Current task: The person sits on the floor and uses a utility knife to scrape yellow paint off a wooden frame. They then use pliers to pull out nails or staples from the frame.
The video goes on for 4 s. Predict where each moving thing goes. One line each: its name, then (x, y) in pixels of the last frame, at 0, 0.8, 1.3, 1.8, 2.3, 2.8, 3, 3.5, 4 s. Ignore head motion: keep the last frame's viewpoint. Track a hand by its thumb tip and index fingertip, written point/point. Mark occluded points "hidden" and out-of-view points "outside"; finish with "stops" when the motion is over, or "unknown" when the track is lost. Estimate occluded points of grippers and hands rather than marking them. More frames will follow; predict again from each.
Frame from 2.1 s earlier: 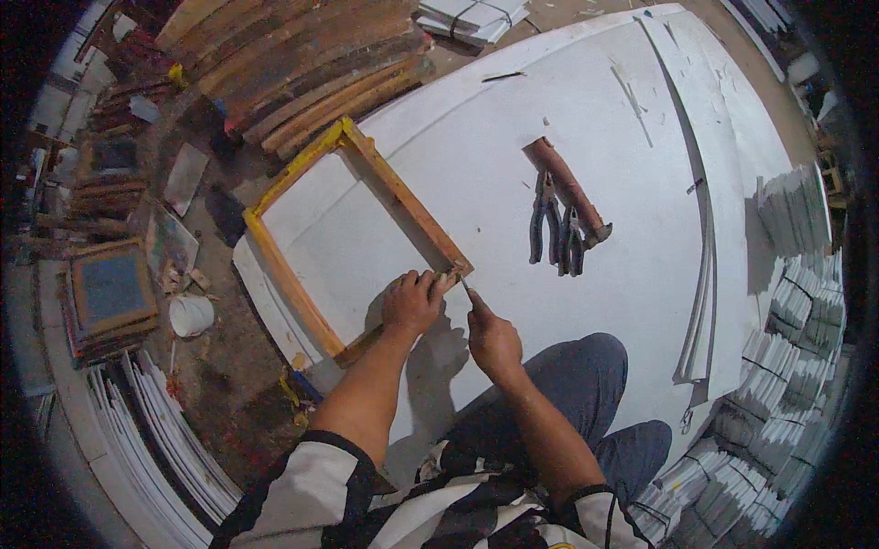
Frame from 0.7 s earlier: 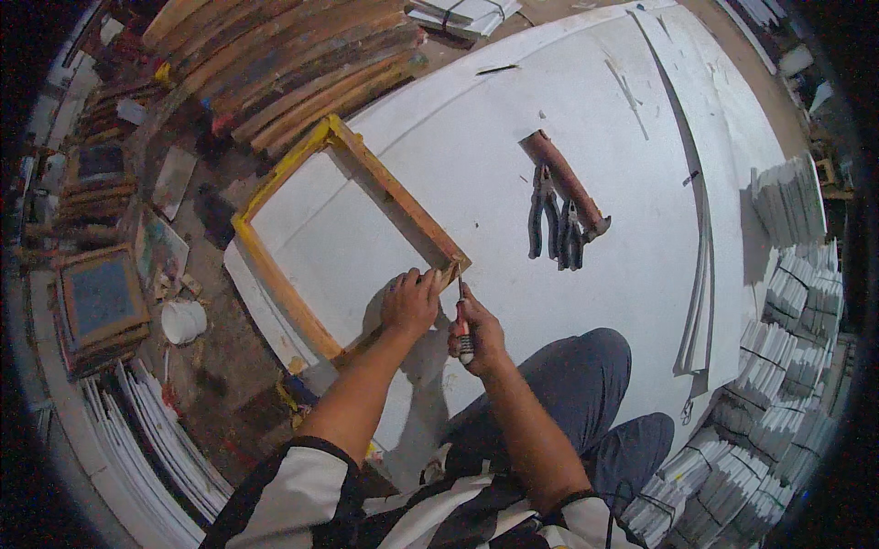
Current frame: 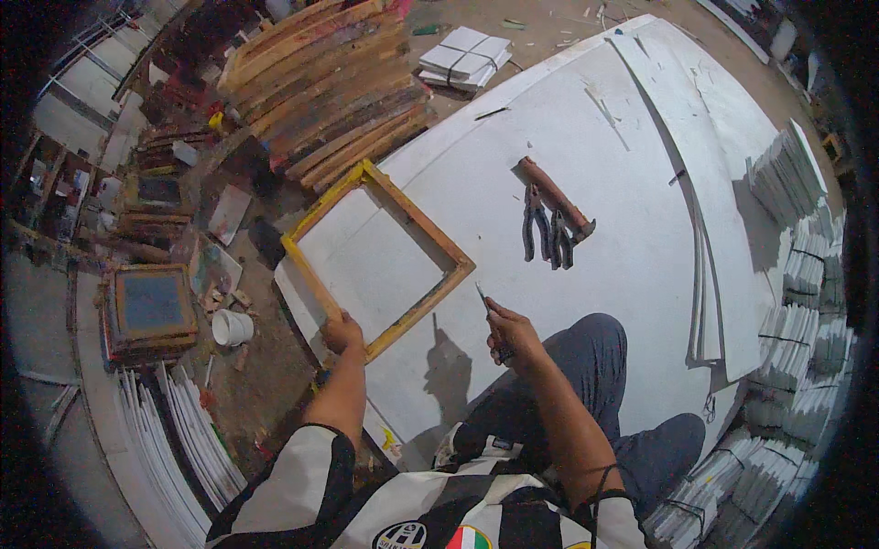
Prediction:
wooden frame with yellow paint: (374, 259) (413, 272) (401, 252) (402, 250) (403, 242) stops
red-handled screwdriver-like scraping tool: (493, 321) (528, 313) (510, 310) (508, 308) (512, 287) (509, 283) (506, 284) (501, 292) (507, 291)
left hand: (348, 308)/(340, 323) (455, 346)/(442, 330) (442, 293)/(429, 290) (435, 290)/(420, 281) (445, 273)/(428, 265) (444, 276)/(429, 265) (444, 279)/(429, 266) stops
right hand: (496, 315)/(491, 303) (525, 311)/(526, 296) (508, 318)/(510, 297) (506, 316)/(508, 294) (509, 295)/(510, 274) (506, 293)/(505, 274) (502, 293)/(502, 273) (497, 287)/(496, 274) (503, 298)/(503, 281)

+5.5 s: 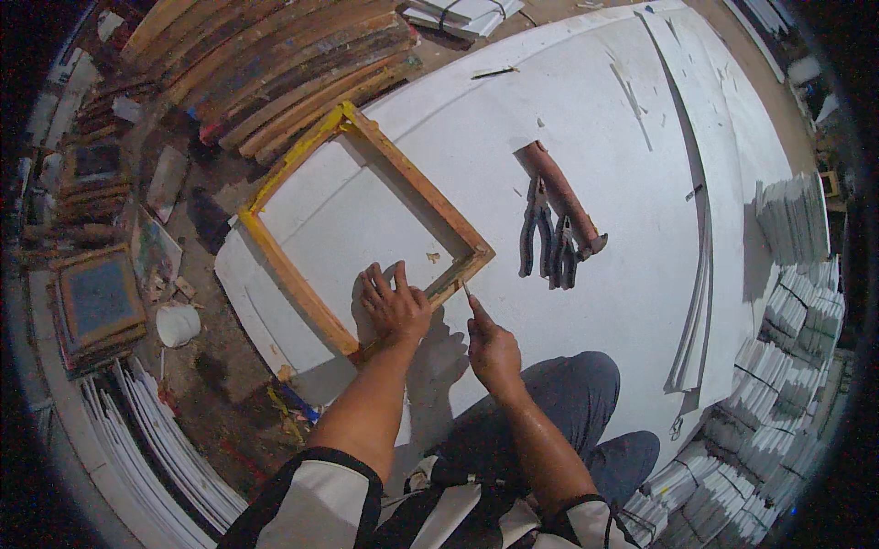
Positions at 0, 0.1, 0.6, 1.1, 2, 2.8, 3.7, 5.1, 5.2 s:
red-handled screwdriver-like scraping tool: (478, 314) (478, 312) (471, 311) (463, 323) (468, 317) (476, 333) (464, 321) (460, 327) (457, 326)
right hand: (472, 324)/(475, 300) (471, 325)/(473, 299) (466, 319)/(469, 290) (466, 307)/(461, 290) (461, 324)/(465, 294) (469, 327)/(468, 303) (460, 335)/(462, 311) (455, 345)/(457, 320) (453, 341)/(455, 316)

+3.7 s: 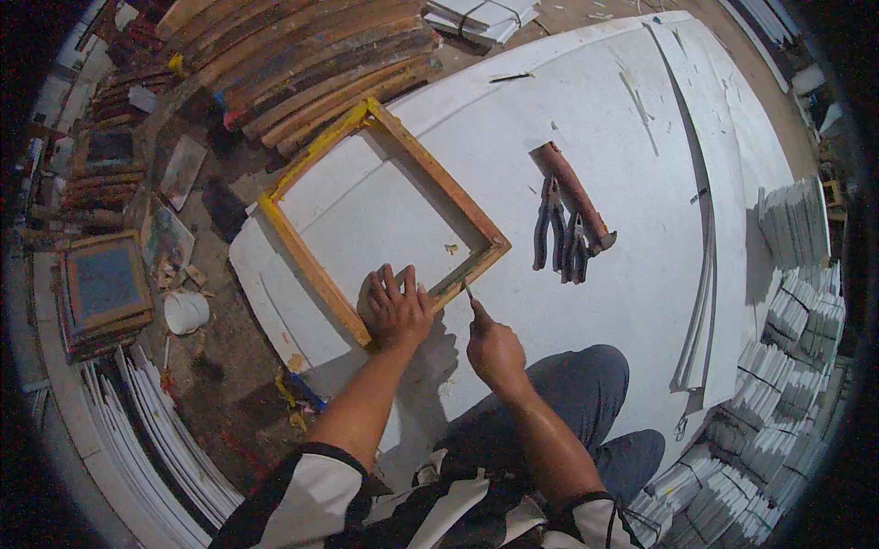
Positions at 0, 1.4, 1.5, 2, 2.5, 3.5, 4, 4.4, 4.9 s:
red-handled screwdriver-like scraping tool: (478, 313) (473, 319) (471, 318) (465, 335) (467, 327) (464, 323) (460, 339) (498, 334) (504, 312)
left hand: (421, 289)/(406, 267) (419, 292)/(408, 268) (421, 293)/(410, 269) (418, 292)/(410, 269) (418, 292)/(411, 269) (418, 294)/(410, 268) (419, 290)/(410, 269) (421, 311)/(404, 300) (424, 298)/(403, 286)
right hand: (474, 326)/(476, 303) (468, 336)/(470, 313) (467, 332)/(468, 308) (467, 324)/(460, 311) (463, 335)/(466, 314) (458, 339)/(459, 317) (465, 329)/(455, 316) (489, 340)/(490, 319) (496, 323)/(504, 298)

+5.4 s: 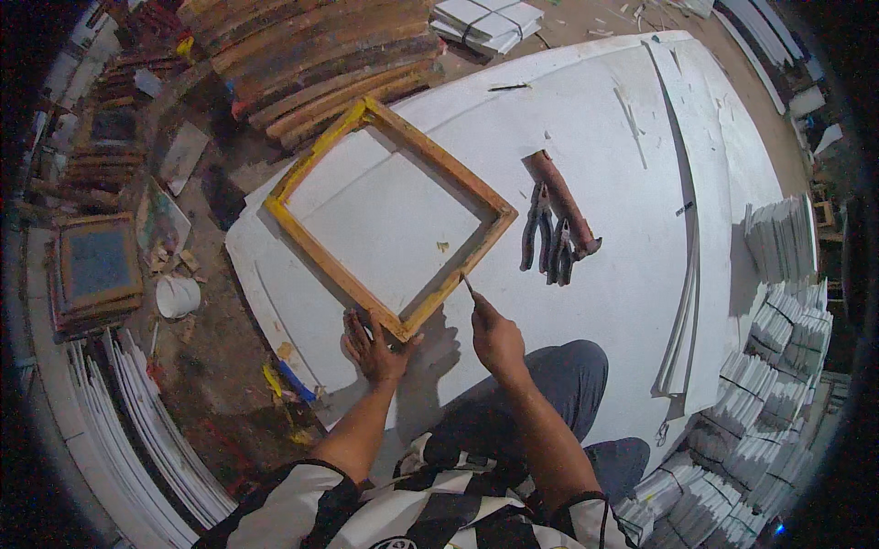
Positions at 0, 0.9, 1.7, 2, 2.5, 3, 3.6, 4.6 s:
red-handled screwdriver-like scraping tool: (479, 305) (467, 302) (465, 310) (468, 307) (466, 305) (459, 308) stops
left hand: (419, 341)/(371, 311) (442, 297)/(432, 277) (441, 293)/(427, 278) (444, 291)/(431, 280) (443, 290)/(429, 284) (444, 293)/(429, 277) (440, 296)/(421, 290) (438, 299)/(422, 293)
right hand: (476, 315)/(476, 298) (469, 316)/(466, 290) (465, 306)/(458, 291) (465, 314)/(465, 298) (464, 318)/(464, 301) (462, 306)/(456, 291) (461, 318)/(460, 301) (454, 322)/(454, 303)

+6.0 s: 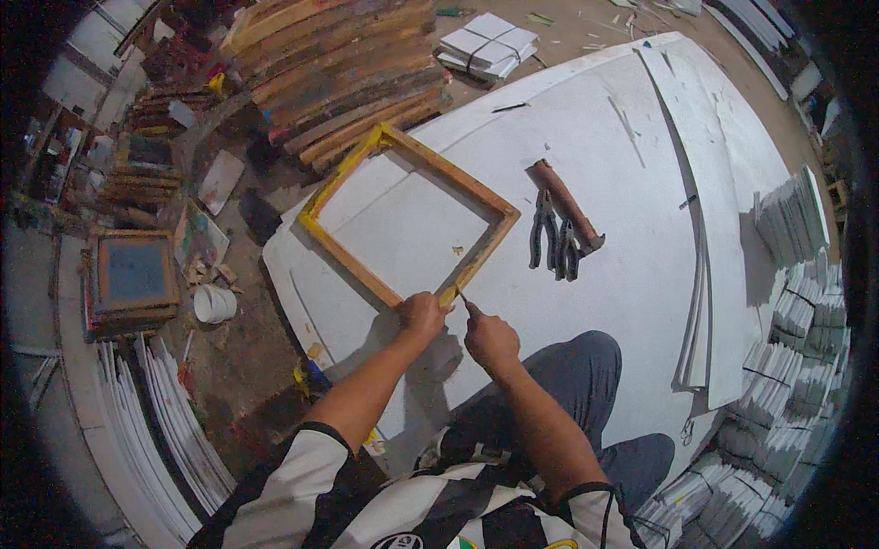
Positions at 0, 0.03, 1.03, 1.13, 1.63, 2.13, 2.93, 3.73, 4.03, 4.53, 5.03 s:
red-handled screwdriver-like scraping tool: (472, 312) (472, 312) (472, 320) (472, 321) (469, 319) (469, 329) (471, 323) (464, 324) (466, 328) (469, 326) (459, 333)
left hand: (452, 309)/(431, 310) (452, 309)/(431, 311) (453, 307)/(434, 308) (454, 307)/(434, 308) (454, 309)/(438, 309) (450, 306)/(433, 305) (446, 319)/(432, 315) (447, 318)/(433, 314) (445, 319)/(432, 313) (442, 316)/(425, 308) (439, 323)/(426, 314)
right hand: (472, 324)/(471, 306) (472, 324)/(471, 306) (467, 328)/(468, 310) (468, 331)/(468, 313) (465, 329)/(464, 310) (468, 314)/(457, 311) (465, 335)/(466, 319) (459, 334)/(460, 317) (457, 332)/(457, 319) (465, 326)/(462, 314) (457, 342)/(457, 326)

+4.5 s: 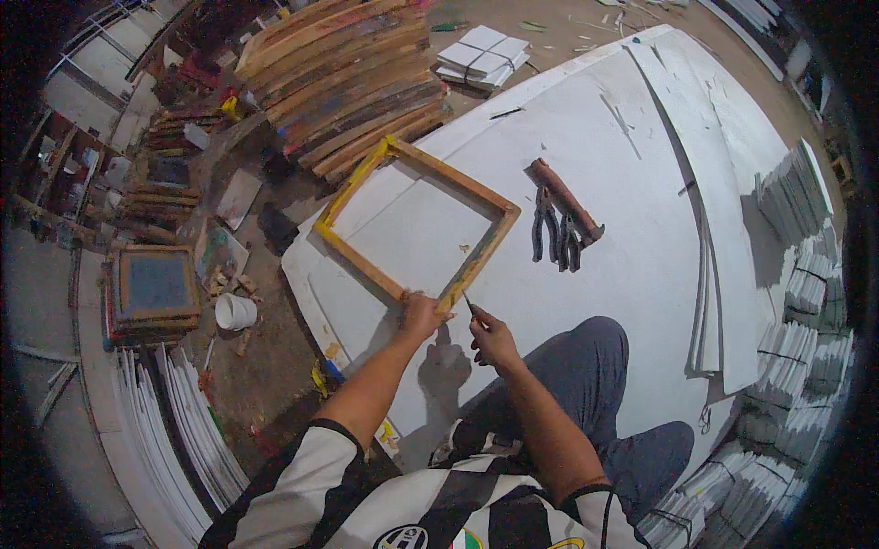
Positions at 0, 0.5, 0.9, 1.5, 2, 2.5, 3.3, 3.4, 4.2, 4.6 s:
red-handled screwdriver-like scraping tool: (477, 321) (468, 328) (464, 328) (463, 334) (489, 327) (487, 324) (477, 331) (475, 336) stops
left hand: (452, 316)/(435, 309) (449, 322)/(437, 315) (448, 321)/(438, 315) (450, 315)/(438, 313) (464, 316)/(452, 311) (465, 322)/(455, 315) (461, 322)/(453, 314) (461, 322)/(452, 313) (460, 328)/(448, 307) (459, 329)/(449, 306)
right hand: (473, 321)/(470, 311) (467, 338)/(466, 323) (461, 338)/(462, 324) (465, 321)/(460, 311) (485, 336)/(483, 320) (485, 335)/(482, 320) (470, 338)/(472, 322) (472, 331)/(469, 323) (478, 344)/(476, 329) (477, 348)/(474, 332)

